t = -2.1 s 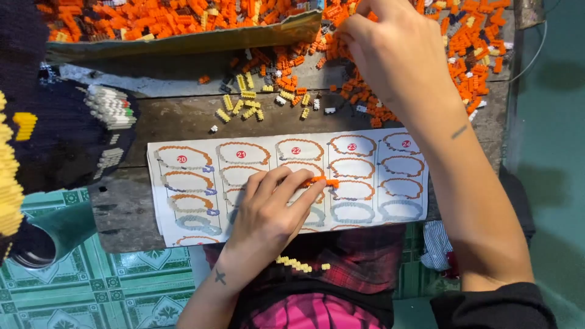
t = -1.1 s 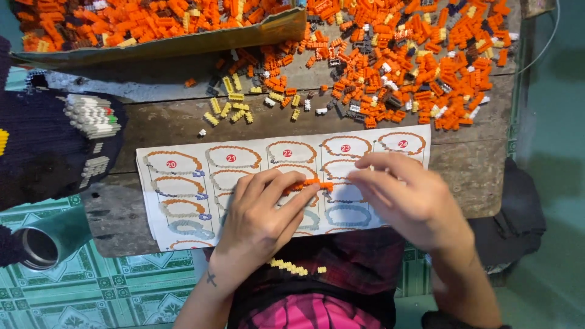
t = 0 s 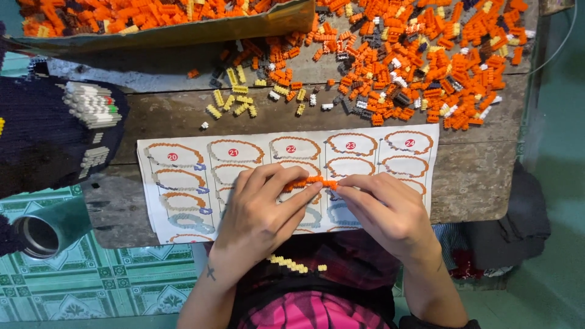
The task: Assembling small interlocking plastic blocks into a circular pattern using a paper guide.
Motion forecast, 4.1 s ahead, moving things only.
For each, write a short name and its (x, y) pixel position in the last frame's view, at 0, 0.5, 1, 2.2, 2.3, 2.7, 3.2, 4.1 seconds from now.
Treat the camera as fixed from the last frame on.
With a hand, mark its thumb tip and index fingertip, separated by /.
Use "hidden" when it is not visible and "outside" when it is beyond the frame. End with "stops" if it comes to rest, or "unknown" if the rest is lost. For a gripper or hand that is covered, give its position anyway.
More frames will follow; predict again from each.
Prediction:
curved chain of orange and yellow blocks: (298, 184) (299, 183) (296, 184) (285, 188) (276, 193) (273, 196) (261, 197) (223, 158)
small orange block: (334, 186) (336, 185) (336, 186) (333, 186) (333, 186) (334, 187) (329, 192) (293, 164)
left hand: (304, 200)/(318, 185) (305, 200)/(317, 186) (303, 198)/(317, 186) (296, 195)/(305, 187) (289, 198)/(299, 190) (254, 221)/(242, 204) (235, 220)/(236, 204) (215, 182)/(210, 164)
right hand: (341, 195)/(338, 188) (343, 193)/(343, 189) (342, 193)/(344, 191) (347, 195)/(340, 189) (347, 194)/(340, 189) (349, 190)/(344, 190) (339, 195)/(338, 196) (340, 49)/(344, 32)

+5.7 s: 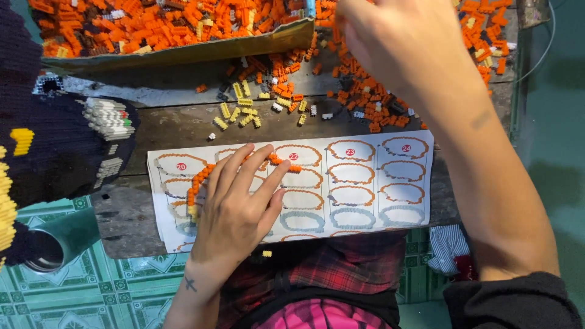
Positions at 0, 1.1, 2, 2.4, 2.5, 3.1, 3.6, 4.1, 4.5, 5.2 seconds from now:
curved chain of orange and yellow blocks: (222, 163) (229, 159) (229, 159) (227, 149) (228, 150) (233, 168) (234, 168) (239, 167) (242, 170) (255, 178)
small orange block: (295, 169) (298, 162) (298, 162) (295, 158) (295, 156) (305, 180) (304, 180) (304, 180) (307, 181) (319, 190)
small orange block: hidden hidden hidden hidden hidden hidden hidden (360, 195) (357, 195) (338, 197)
left hand: (279, 186)/(286, 162) (261, 224)/(265, 205) (257, 261)/(247, 229) (280, 189)/(281, 159) (282, 185)/(283, 155) (287, 200)/(294, 178) (286, 206)/(290, 179) (285, 204)/(296, 180) (289, 208)/(302, 182) (299, 216)/(314, 191)
right hand: (364, 16)/(360, 32) (383, 199)/(383, 192) (370, 198)/(369, 198) (380, 201)/(383, 198) (380, 204)/(377, 201) (361, 202)/(359, 196) (361, 204)/(361, 199) (365, 204)/(364, 198) (361, 202)/(360, 198) (346, 204)/(344, 200)

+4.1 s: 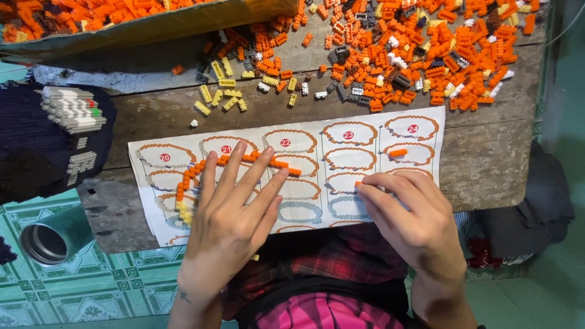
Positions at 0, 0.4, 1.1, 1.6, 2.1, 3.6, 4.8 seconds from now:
curved chain of orange and yellow blocks: (220, 161) (224, 164) (239, 171) stops
small orange block: (293, 172) (297, 173) (311, 182) stops
small orange block: (358, 185) (355, 185) (334, 188) (328, 187) (317, 188) (316, 188) (322, 188)
small orange block: (398, 153) (398, 153) (398, 153) (398, 153) (398, 153) (398, 153) (352, 176)
left hand: (278, 196)/(287, 171) (283, 200)/(294, 173) (293, 209)/(307, 182) (294, 206)/(306, 178) (294, 206)/(307, 178) (294, 206)/(306, 179) (292, 210)/(317, 185)
right hand: (364, 195)/(362, 188) (360, 193)/(358, 188) (342, 196)/(340, 192) (335, 197)/(329, 191) (329, 197)/(322, 191) (323, 187)/(319, 190) (356, 187)/(351, 176)

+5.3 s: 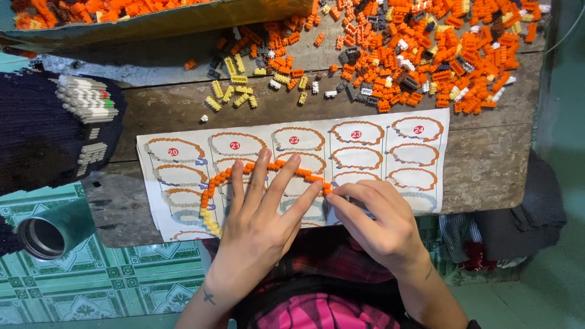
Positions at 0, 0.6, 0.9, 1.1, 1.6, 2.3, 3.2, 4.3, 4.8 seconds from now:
right hand: (338, 203)/(334, 195) (335, 195)/(334, 193) (333, 195)/(333, 194) (334, 199)/(333, 195) (339, 197)/(333, 194) (335, 195)/(333, 192) stops

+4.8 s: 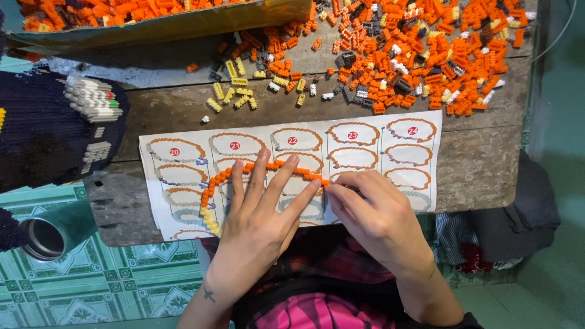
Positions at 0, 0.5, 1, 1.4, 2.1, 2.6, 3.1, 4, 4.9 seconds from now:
small orange block: hidden hidden hidden hidden hidden (285, 79) (334, 127) (344, 191) (334, 193)
left hand: (301, 207)/(320, 180) (300, 207)/(321, 180) (300, 208)/(320, 180) (298, 207)/(315, 179) (296, 210)/(305, 192) (296, 209)/(310, 186) (296, 206)/(314, 177) (299, 205)/(315, 176) (313, 211)/(326, 187)
right hand: (332, 190)/(331, 188) (331, 191)/(333, 189) (332, 193)/(331, 188) (329, 192)/(331, 189) (307, 97)/(315, 99) (287, 83)/(313, 88) (338, 131)/(342, 124) (347, 190)/(350, 189) (338, 196)/(338, 193)

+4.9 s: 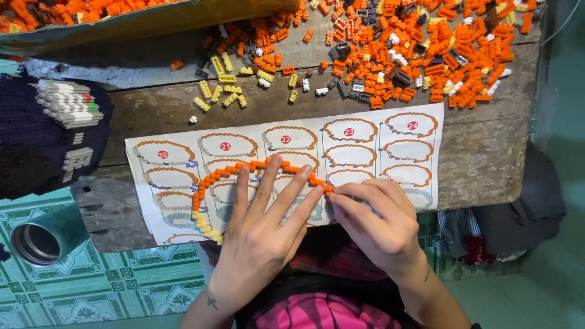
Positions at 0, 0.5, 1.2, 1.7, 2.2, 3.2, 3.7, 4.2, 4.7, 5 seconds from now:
right hand: (334, 197)/(335, 194) (333, 197)/(333, 193) (331, 194)/(334, 191) (330, 193)/(335, 193) (332, 190)/(335, 191) (335, 191)/(333, 181) (277, 58)/(292, 54) (293, 70)/(291, 65) (355, 196)/(356, 195) (346, 202)/(348, 200)

